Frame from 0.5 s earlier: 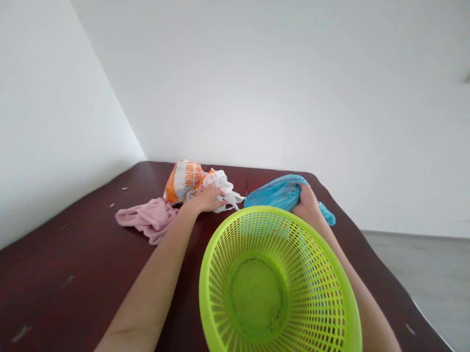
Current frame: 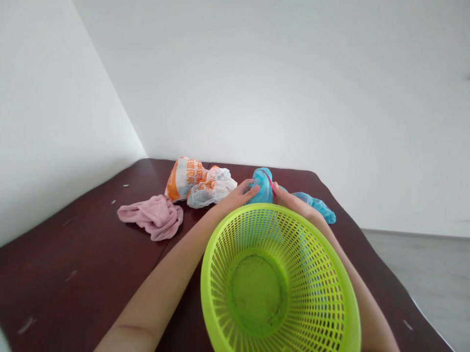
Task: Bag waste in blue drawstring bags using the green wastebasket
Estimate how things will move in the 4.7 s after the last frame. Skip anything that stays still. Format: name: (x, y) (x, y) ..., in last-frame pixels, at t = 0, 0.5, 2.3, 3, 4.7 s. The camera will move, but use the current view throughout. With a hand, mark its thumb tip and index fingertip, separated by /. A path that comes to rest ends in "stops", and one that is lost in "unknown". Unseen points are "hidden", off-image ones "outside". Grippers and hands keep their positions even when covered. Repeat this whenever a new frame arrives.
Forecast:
blue drawstring bag: (261, 188) (250, 185) (274, 189) (267, 185) (269, 191)
left hand: (262, 187)/(261, 186) (243, 171)/(248, 169) (237, 190)/(238, 184) (213, 179)/(217, 176) (246, 176)/(248, 174)
right hand: (271, 183)/(265, 186) (269, 180)/(276, 174) (327, 155)/(323, 169) (299, 192)/(299, 190) (294, 192)/(297, 193)

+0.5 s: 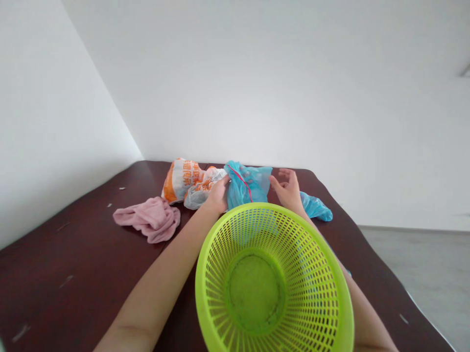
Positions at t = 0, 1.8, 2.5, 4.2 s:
blue drawstring bag: (247, 185) (271, 188) (264, 185) (266, 190)
left hand: (240, 171)/(245, 170) (234, 190)/(235, 184) (210, 180)/(214, 177) (243, 176)/(245, 174)
right hand: (266, 179)/(273, 174) (321, 154)/(318, 168) (295, 191)/(295, 189) (291, 191)/(294, 191)

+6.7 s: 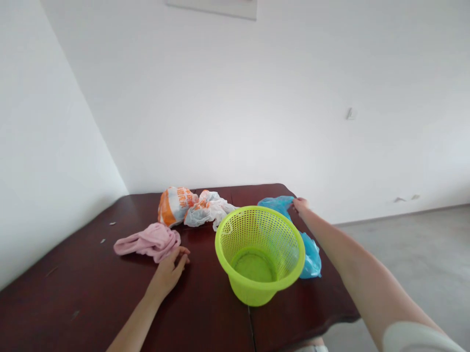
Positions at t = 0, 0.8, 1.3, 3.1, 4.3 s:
blue drawstring bag: (277, 205) (324, 129) (279, 197) (270, 260) (259, 236)
left hand: (190, 255)/(189, 256) (181, 238)/(181, 239) unknown
right hand: (288, 189)/(291, 189) (375, 71)/(381, 64) (279, 294)/(272, 303) (306, 241)/(301, 241) (291, 223)/(287, 214)

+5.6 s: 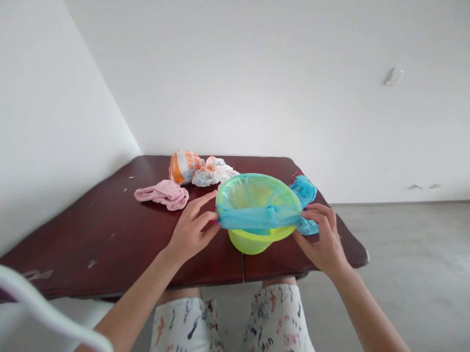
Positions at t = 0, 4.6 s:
blue drawstring bag: (258, 208) (259, 220)
stuffed orange and white plastic bag: (185, 166) (253, 115)
left hand: (217, 222)/(216, 221) (239, 153)/(208, 117)
right hand: (297, 226)/(299, 218) (281, 205)/(330, 149)

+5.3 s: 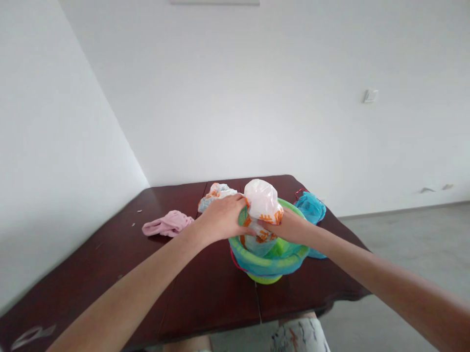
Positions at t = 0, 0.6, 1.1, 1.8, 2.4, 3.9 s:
blue drawstring bag: (269, 249) (269, 249) (269, 249) (267, 237) (265, 233) (259, 216)
stuffed orange and white plastic bag: (261, 210) (260, 239) (264, 229) (264, 229) (264, 229) (258, 220)
left hand: (253, 229)/(251, 206) (256, 230)/(256, 229) (231, 217)/(245, 213) (247, 267)/(257, 267) (255, 262)/(265, 262) (226, 198)/(218, 207)
right hand: (259, 221)/(254, 213) (264, 233)/(261, 223) (328, 260)/(335, 249) (290, 268)/(289, 260) (299, 254)/(293, 257) (293, 191)/(294, 193)

